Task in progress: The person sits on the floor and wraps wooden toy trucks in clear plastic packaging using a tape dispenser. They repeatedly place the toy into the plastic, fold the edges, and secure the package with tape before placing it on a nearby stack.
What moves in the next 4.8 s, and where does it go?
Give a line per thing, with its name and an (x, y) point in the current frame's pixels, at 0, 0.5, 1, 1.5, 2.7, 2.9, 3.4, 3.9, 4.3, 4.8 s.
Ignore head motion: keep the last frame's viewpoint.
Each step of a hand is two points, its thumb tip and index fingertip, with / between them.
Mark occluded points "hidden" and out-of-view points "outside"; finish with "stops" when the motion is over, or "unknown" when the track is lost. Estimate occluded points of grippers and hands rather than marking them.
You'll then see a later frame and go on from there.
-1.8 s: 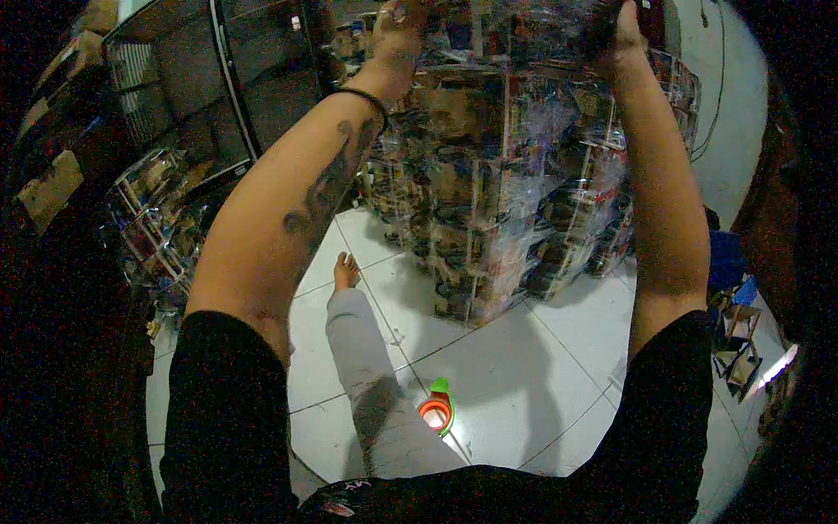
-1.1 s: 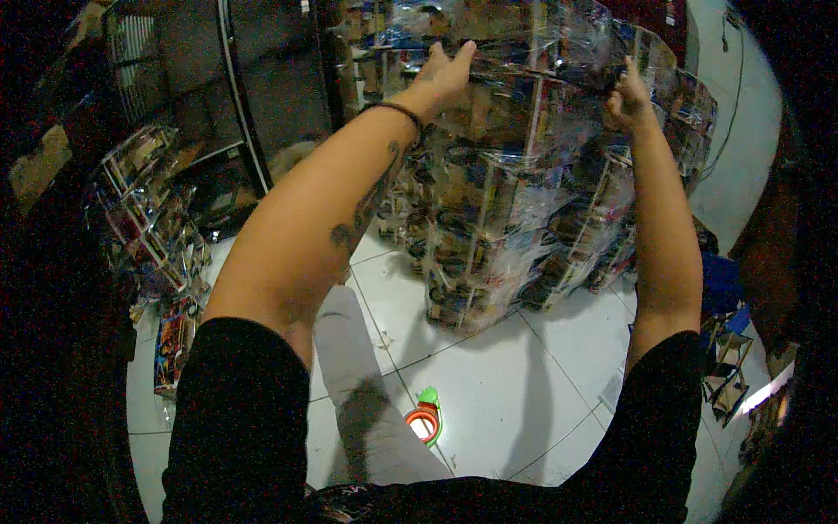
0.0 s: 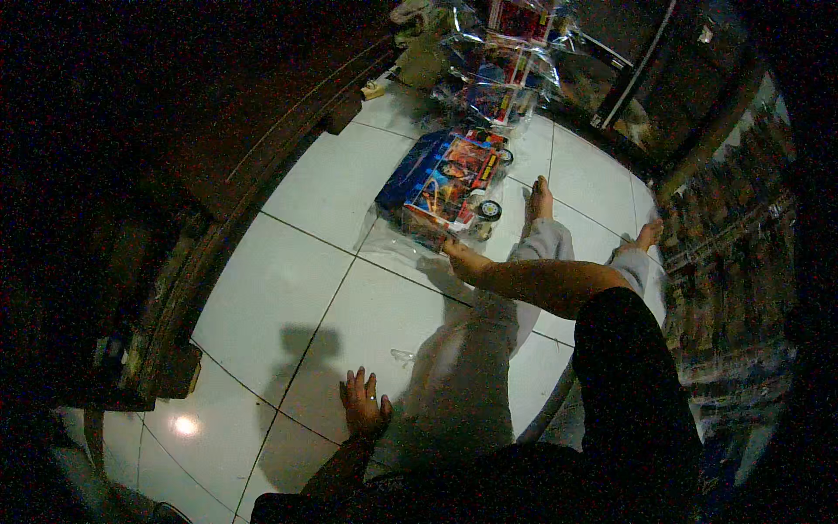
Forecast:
blue wooden toy truck in clear plastic bag: (445, 183) (436, 184) (542, 413) (600, 404) (600, 425) (618, 432) (611, 419) (653, 306) (638, 380) (598, 327)
left hand: (385, 398)/(372, 377) (391, 373)/(350, 349) (348, 428)/(324, 412) (408, 359)/(365, 369) (409, 408)/(398, 393) (407, 407)/(396, 399) (328, 422)/(351, 405) (562, 366)/(528, 276) (587, 306)/(568, 276) (447, 239)/(459, 239)
right hand: (461, 266)/(455, 256) (423, 137)/(424, 129) (744, 122)/(714, 106) (760, 286)/(747, 259) (652, 387)/(664, 310) (666, 400)/(681, 306) (747, 301)/(725, 299) (782, 185)/(767, 198) (548, 315)/(562, 283) (659, 264)/(654, 239)

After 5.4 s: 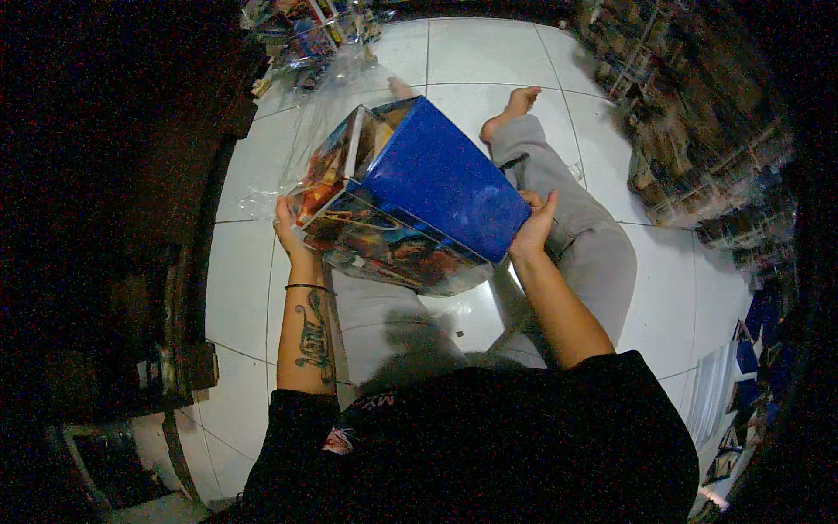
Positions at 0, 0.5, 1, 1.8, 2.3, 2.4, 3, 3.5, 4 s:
blue wooden toy truck in clear plastic bag: (409, 194) (411, 188) (417, 186) (480, 191) (489, 171) (488, 174) (504, 147) (477, 147) (502, 126)
green and orange tape dispenser: (611, 268) (611, 268) (611, 268) (611, 268) (611, 268) (611, 268) (611, 268) (611, 268) (613, 244)
left hand: (277, 196)/(299, 184) (277, 196)/(298, 187) (278, 196)/(305, 183) (375, 220)/(388, 178) (409, 213)/(378, 177) (479, 231)/(437, 202) (551, 198)/(488, 113) (566, 215)/(534, 131) (540, 195)/(520, 156)
right hand: (556, 189)/(522, 193) (556, 182)/(527, 198) (526, 191)/(530, 181) (607, 29)/(606, 14) (501, 79)/(451, 45) (492, 76)/(472, 62) (554, 118)/(520, 97) (555, 170)/(521, 135) (601, 256)/(622, 264)

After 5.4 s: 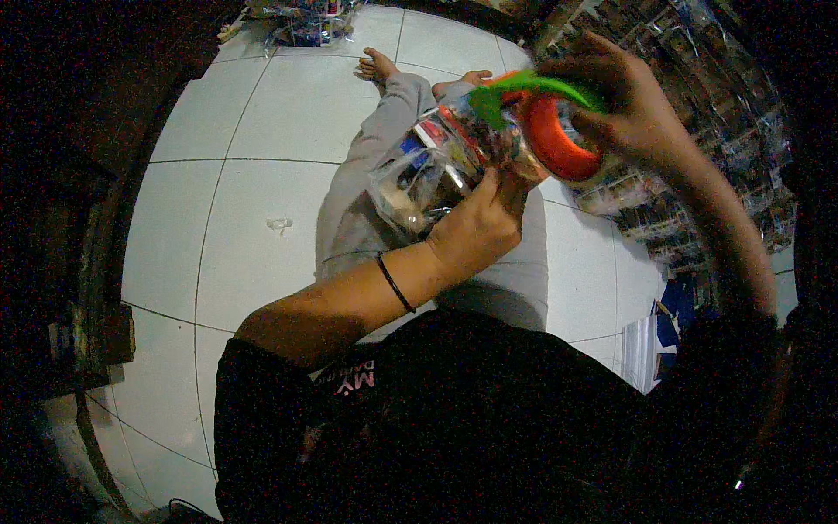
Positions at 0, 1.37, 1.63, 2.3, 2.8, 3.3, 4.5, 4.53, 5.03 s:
blue wooden toy truck in clear plastic bag: (445, 160) (485, 176) (474, 156) (461, 168) (465, 185) (442, 181) (440, 188) stops
green and orange tape dispenser: (547, 121) (556, 225) (582, 219) (582, 219) (582, 219) (582, 219) (559, 226) (556, 227) (592, 118)
left hand: (501, 220)/(493, 203) (401, 231)/(428, 209) (398, 151)/(396, 144) (231, 114)/(220, 161) (270, 209)/(271, 226) (450, 200)/(434, 189) (434, 185)/(426, 183) (435, 185)/(426, 183) (449, 176)/(431, 179)
right hand: (567, 114)/(542, 70) (538, 241)/(564, 228) (452, 229)/(498, 149) (550, 136)/(546, 117) (490, 165)/(484, 136) (478, 182)/(470, 165) (547, 230)/(564, 232) (541, 239)/(553, 243) (596, 137)/(617, 118)

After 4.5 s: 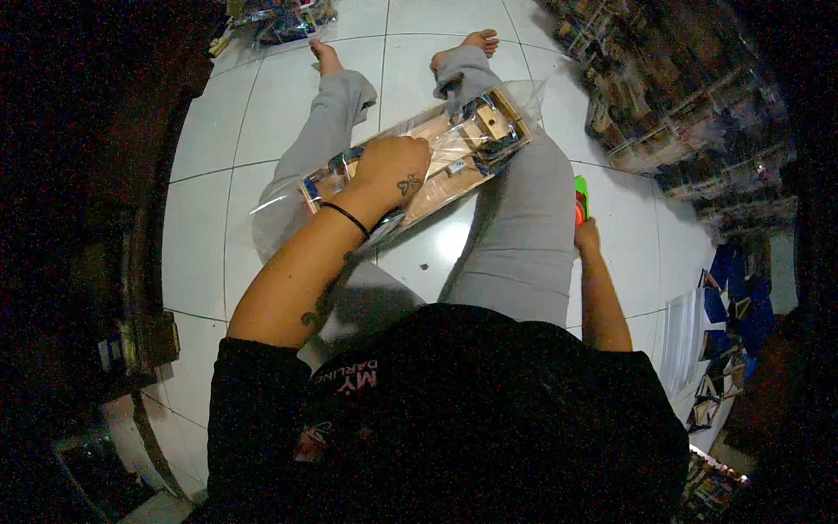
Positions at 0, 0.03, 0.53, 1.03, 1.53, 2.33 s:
blue wooden toy truck in clear plastic bag: (419, 164) (419, 164) (416, 165) (414, 162) (401, 170) (413, 165)
green and orange tape dispenser: (581, 203) (581, 204) (580, 66) (411, 81) (419, 136) (402, 78)
left hand: (415, 161)/(410, 160) (416, 161)/(411, 160) (432, 150)/(417, 154) (430, 158)/(425, 160) stops
right hand: (571, 207)/(593, 209) (567, 216)/(583, 222) (604, 94)/(629, 70) (428, 67)/(428, 58) (474, 123)/(479, 87) (421, 52)/(424, 48)

